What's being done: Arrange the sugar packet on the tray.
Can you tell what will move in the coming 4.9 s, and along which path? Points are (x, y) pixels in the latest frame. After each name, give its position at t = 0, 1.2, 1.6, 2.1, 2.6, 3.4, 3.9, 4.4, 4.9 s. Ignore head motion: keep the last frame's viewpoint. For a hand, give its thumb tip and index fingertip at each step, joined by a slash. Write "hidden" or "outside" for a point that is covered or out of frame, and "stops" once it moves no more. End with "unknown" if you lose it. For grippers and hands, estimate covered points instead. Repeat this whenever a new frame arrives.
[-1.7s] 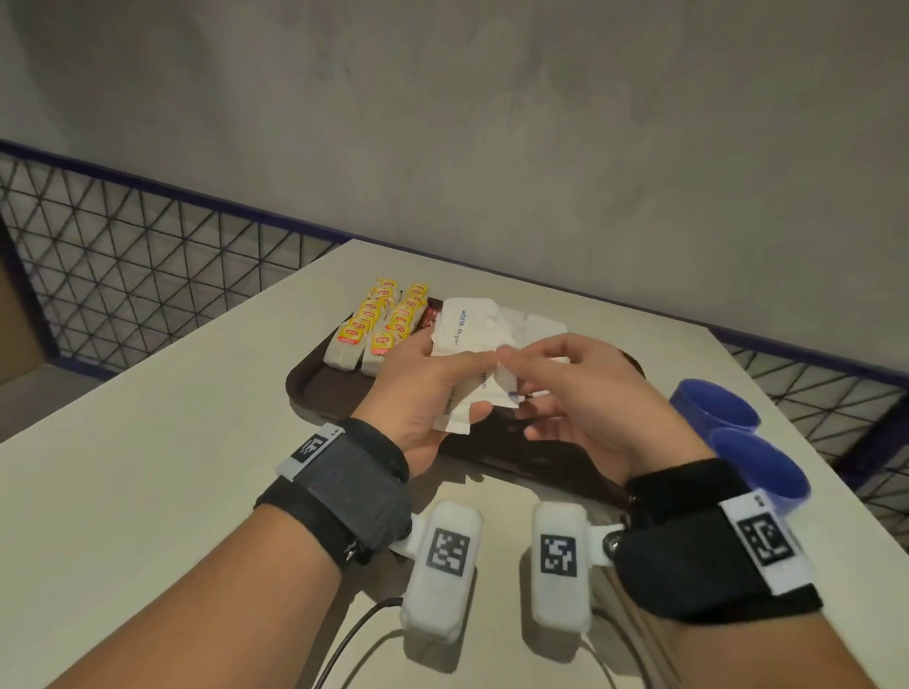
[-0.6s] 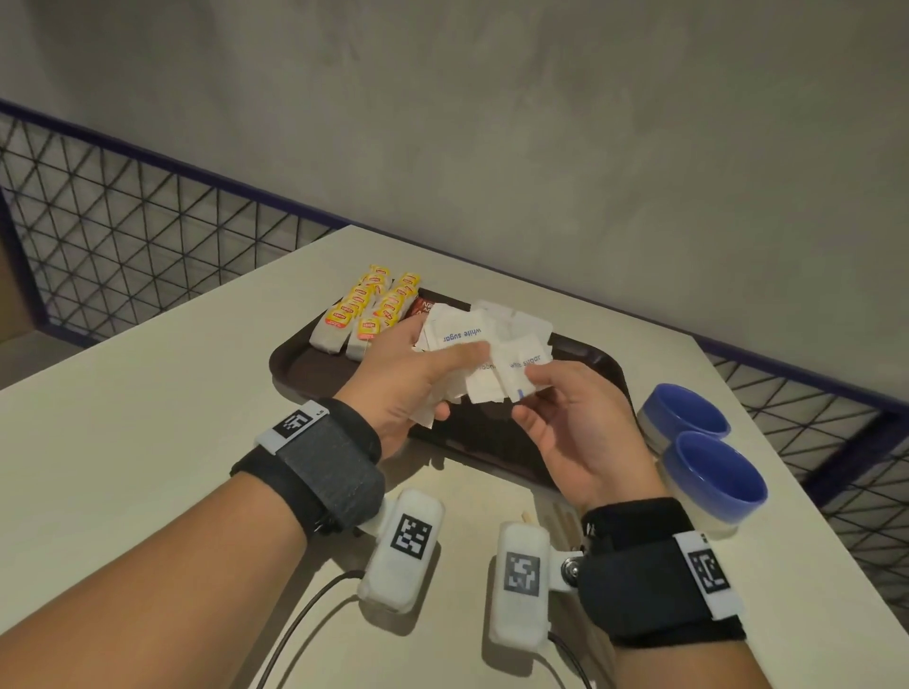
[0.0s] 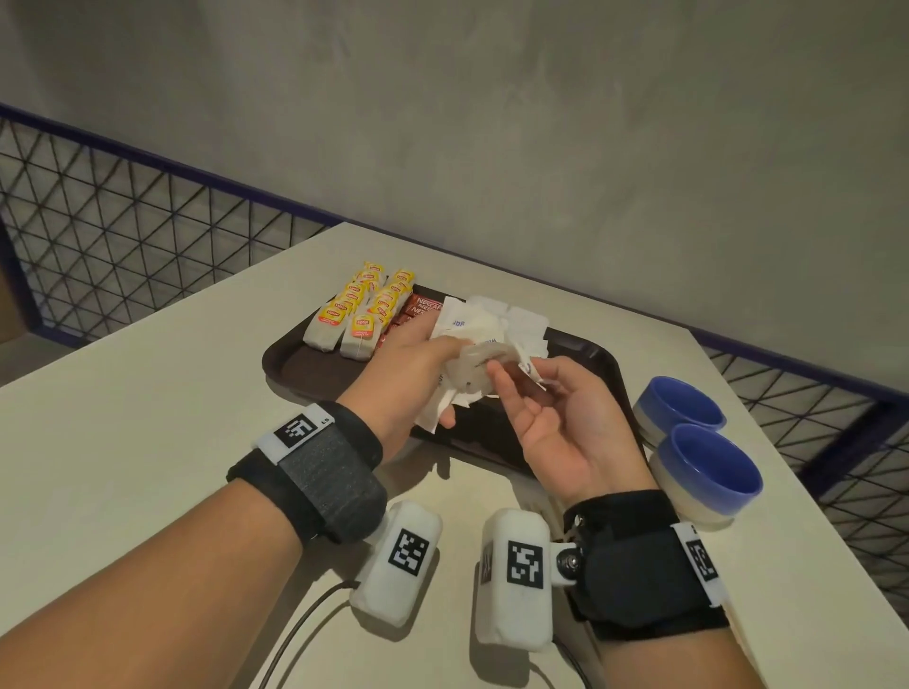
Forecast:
bunch of white sugar packets: (462, 341) (460, 333) (458, 335) (417, 312) (415, 311) (417, 314) (423, 324) (423, 321) (460, 347)
white sugar packet: (490, 364) (480, 381) (480, 385) (542, 354) (531, 383) (522, 387) (517, 379) (509, 383) hidden
left hand: (465, 337)/(483, 321) (475, 353)/(467, 320) (468, 343)/(461, 317) (422, 308)/(417, 292) (420, 308)/(419, 293) (420, 312)/(420, 296) (424, 321)/(425, 307) (434, 320)/(434, 301) (471, 353)/(483, 357)
right hand: (522, 361)/(512, 348) (493, 370)/(491, 372) (484, 401)/(487, 382) (548, 367)/(545, 354) (528, 393)/(544, 389) (499, 405)/(525, 387) (513, 402)/(527, 377) (530, 278)/(553, 286) (500, 397)/(505, 405)

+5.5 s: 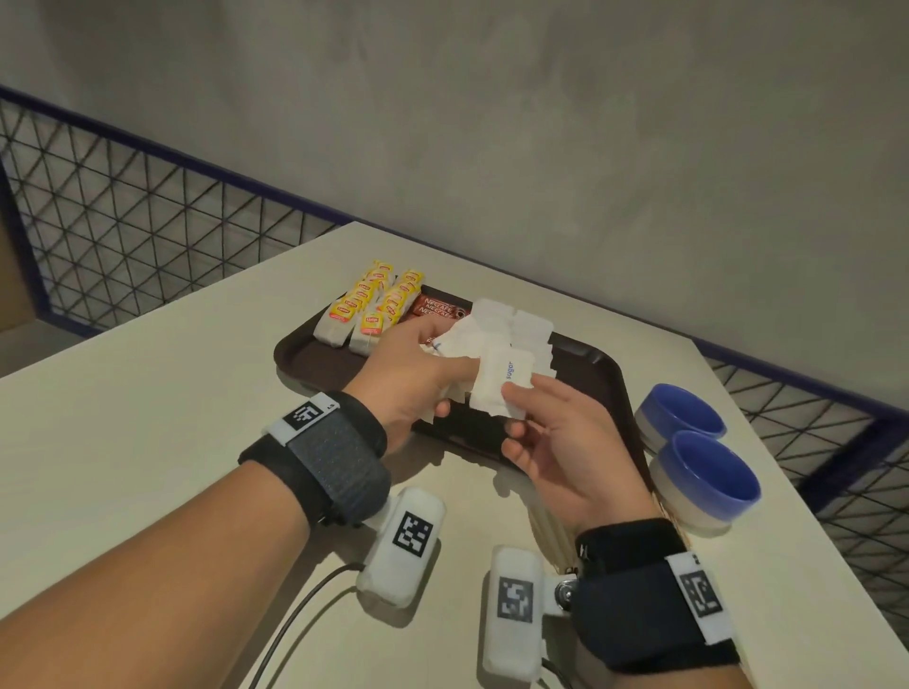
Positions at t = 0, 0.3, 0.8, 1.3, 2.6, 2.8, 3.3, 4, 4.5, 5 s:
bunch of white sugar packets: (459, 348) (455, 355) (476, 369) (463, 398) (395, 297) (414, 304) (415, 302) (456, 340) (447, 388) (461, 358)
white sugar packet: (503, 379) (520, 370) (573, 373) (520, 380) (485, 388) (482, 399) (469, 383) (475, 389) stops
white sugar packet: hidden hidden hidden hidden hidden hidden hidden hidden (500, 375) (539, 377)
left hand: (481, 365)/(473, 333) (475, 346)/(472, 331) (472, 367)/(495, 324) (507, 341)/(507, 372) (392, 296)/(405, 272) (401, 305)/(420, 280) (396, 309)/(422, 279) (433, 338)/(426, 297) (463, 359)/(476, 340) (475, 330)/(475, 334)
right hand: (502, 395)/(503, 375) (517, 387)/(518, 383) (556, 378)/(552, 362) (512, 399)/(517, 379) (500, 388)/(506, 374) (497, 401)/(505, 392) (482, 376)/(505, 365) (505, 309)/(505, 319) (502, 378)/(506, 383) (532, 385)/(534, 360)

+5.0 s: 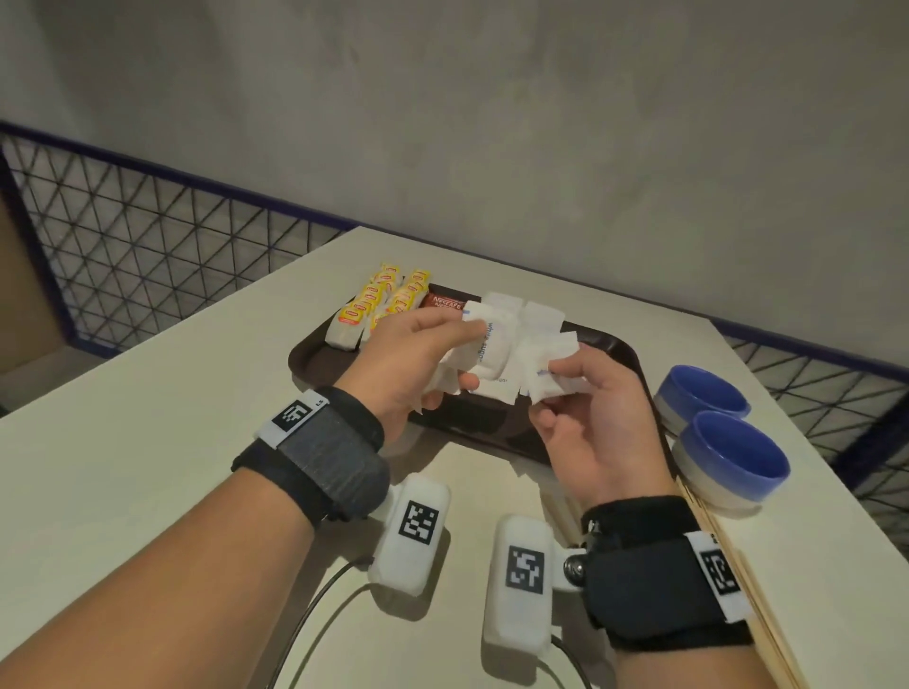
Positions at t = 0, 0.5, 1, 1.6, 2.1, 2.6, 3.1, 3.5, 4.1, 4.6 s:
bunch of white sugar packets: (472, 352) (463, 375) (460, 368) (465, 386) (464, 382) (426, 358) (434, 354) (454, 363) (479, 356) (455, 365)
white sugar packet: (551, 365) (520, 360) (523, 356) (507, 363) (516, 348) (544, 298) (543, 387) (539, 394) stops
left hand: (483, 323)/(484, 327) (500, 320)/(506, 342) (492, 329)/(482, 339) (509, 316)/(521, 351) (502, 326)/(516, 344) (427, 323)/(440, 307) (436, 333)/(433, 311) (446, 336)/(428, 296) (475, 359)/(472, 315) (461, 327)/(490, 330)
right hand: (545, 374)/(545, 349) (528, 357)/(529, 351) (535, 373)/(543, 338) (527, 344)/(512, 344) (527, 340)/(538, 331) (558, 303)/(559, 304) (551, 381)/(559, 379) (531, 407)/(551, 386) (518, 316)/(536, 334) (562, 371)/(550, 358)

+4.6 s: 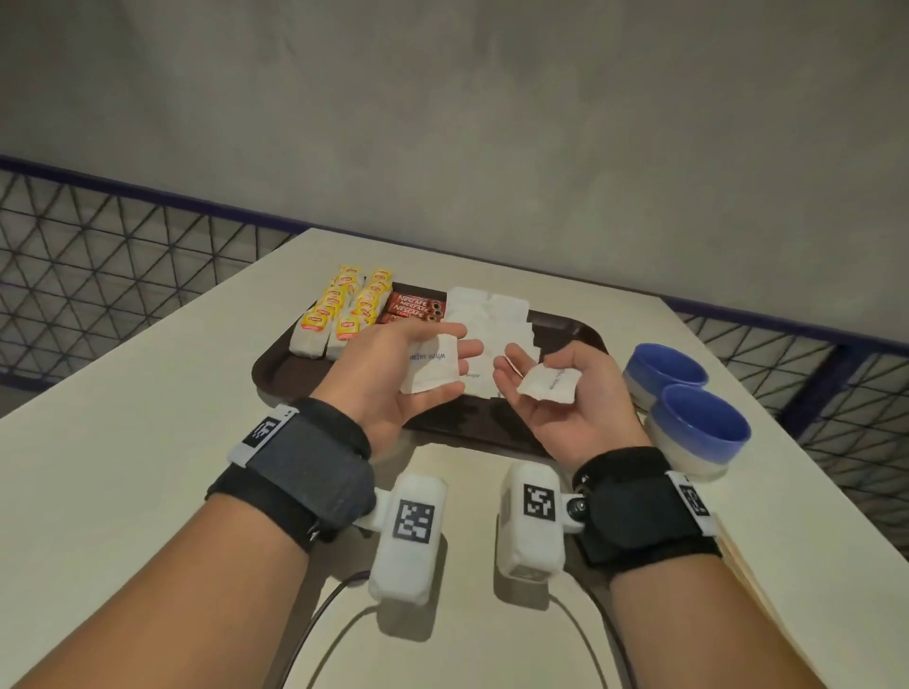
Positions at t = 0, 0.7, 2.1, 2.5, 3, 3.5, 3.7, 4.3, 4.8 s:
bunch of white sugar packets: (432, 364) (448, 382) (478, 391) (488, 361) (482, 385) (486, 378) (483, 369) (493, 380) (463, 393)
white sugar packet: (550, 382) (505, 380) (498, 396) (508, 361) (494, 387) (498, 379) (494, 369) (499, 380) (487, 380)
left hand: (435, 325)/(465, 325) (458, 385)/(477, 319) (457, 401)/(480, 342) (436, 344)/(440, 318) (382, 306)/(387, 286) (396, 312)/(404, 294) (400, 316)/(410, 295) (409, 322)/(420, 301) (406, 325)/(419, 302)
right hand: (539, 360)/(525, 348) (513, 368)/(497, 358) (496, 365)/(483, 359) (505, 355)/(507, 338) (476, 367)/(470, 363) (481, 354)/(476, 351) (491, 334)/(486, 338) (508, 374)/(489, 365) (457, 390)/(450, 387)

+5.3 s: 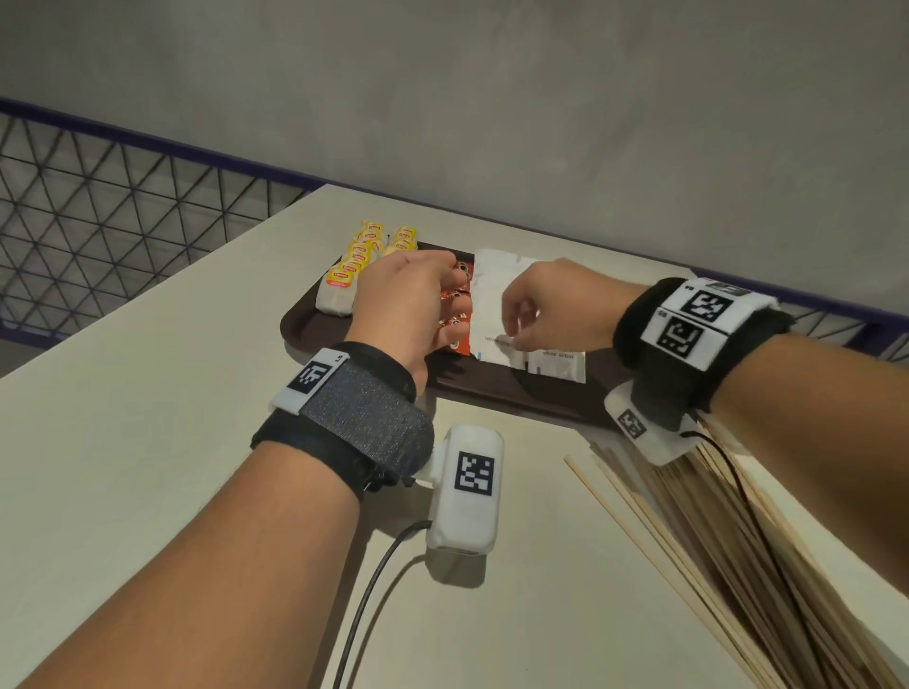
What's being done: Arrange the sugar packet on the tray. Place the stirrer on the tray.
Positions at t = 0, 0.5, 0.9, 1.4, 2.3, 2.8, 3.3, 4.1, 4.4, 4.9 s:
bundle of wooden stirrers: (724, 561) (724, 561) (724, 561) (747, 563) (678, 608) (670, 601) (667, 601) (671, 606) (643, 590) (685, 536)
left hand: (448, 276)/(459, 256) (463, 269)/(473, 247) (451, 191)/(465, 157) (787, 590)/(737, 445) (650, 667)/(637, 597) (657, 653)/(631, 607) (635, 638)/(645, 629) (677, 660)/(637, 645) (609, 625)/(621, 618) (684, 585)/(669, 544)
right hand: (509, 339)/(509, 337) (537, 359)/(541, 364) (658, 489)/(713, 469) (697, 602)/(744, 523) (742, 681)/(695, 603) (695, 641)/(696, 610) (701, 645)/(690, 617) (700, 648)/(689, 631) (686, 605)/(695, 623) (646, 614)/(682, 579)

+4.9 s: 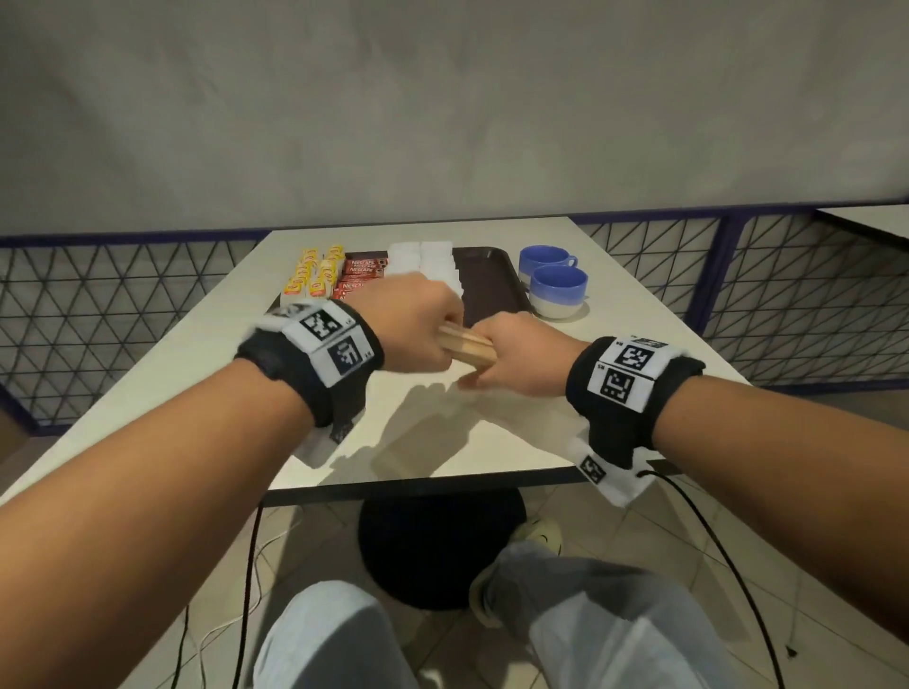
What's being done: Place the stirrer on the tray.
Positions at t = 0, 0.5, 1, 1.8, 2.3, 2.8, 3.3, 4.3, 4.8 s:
bundle of wooden stirrers: (463, 344) (458, 292) (445, 344) (443, 375) (438, 342) (442, 345) (444, 348) (409, 304) (494, 249)
left hand: (447, 354)/(447, 345) (488, 195)/(493, 231) (474, 238)/(472, 274) (480, 249)/(499, 200) (442, 221)/(419, 202) (455, 233)/(483, 269) (463, 247)/(481, 288) (402, 216)/(377, 225) (234, 186)/(275, 202)
right hand: (455, 384)/(475, 368) (408, 326)/(419, 330) (410, 375)/(419, 375) (412, 383)/(419, 388) (397, 375)/(412, 381) (404, 392)/(407, 391) (405, 384)/(408, 388) (407, 354)/(415, 339) (484, 268)/(490, 264)

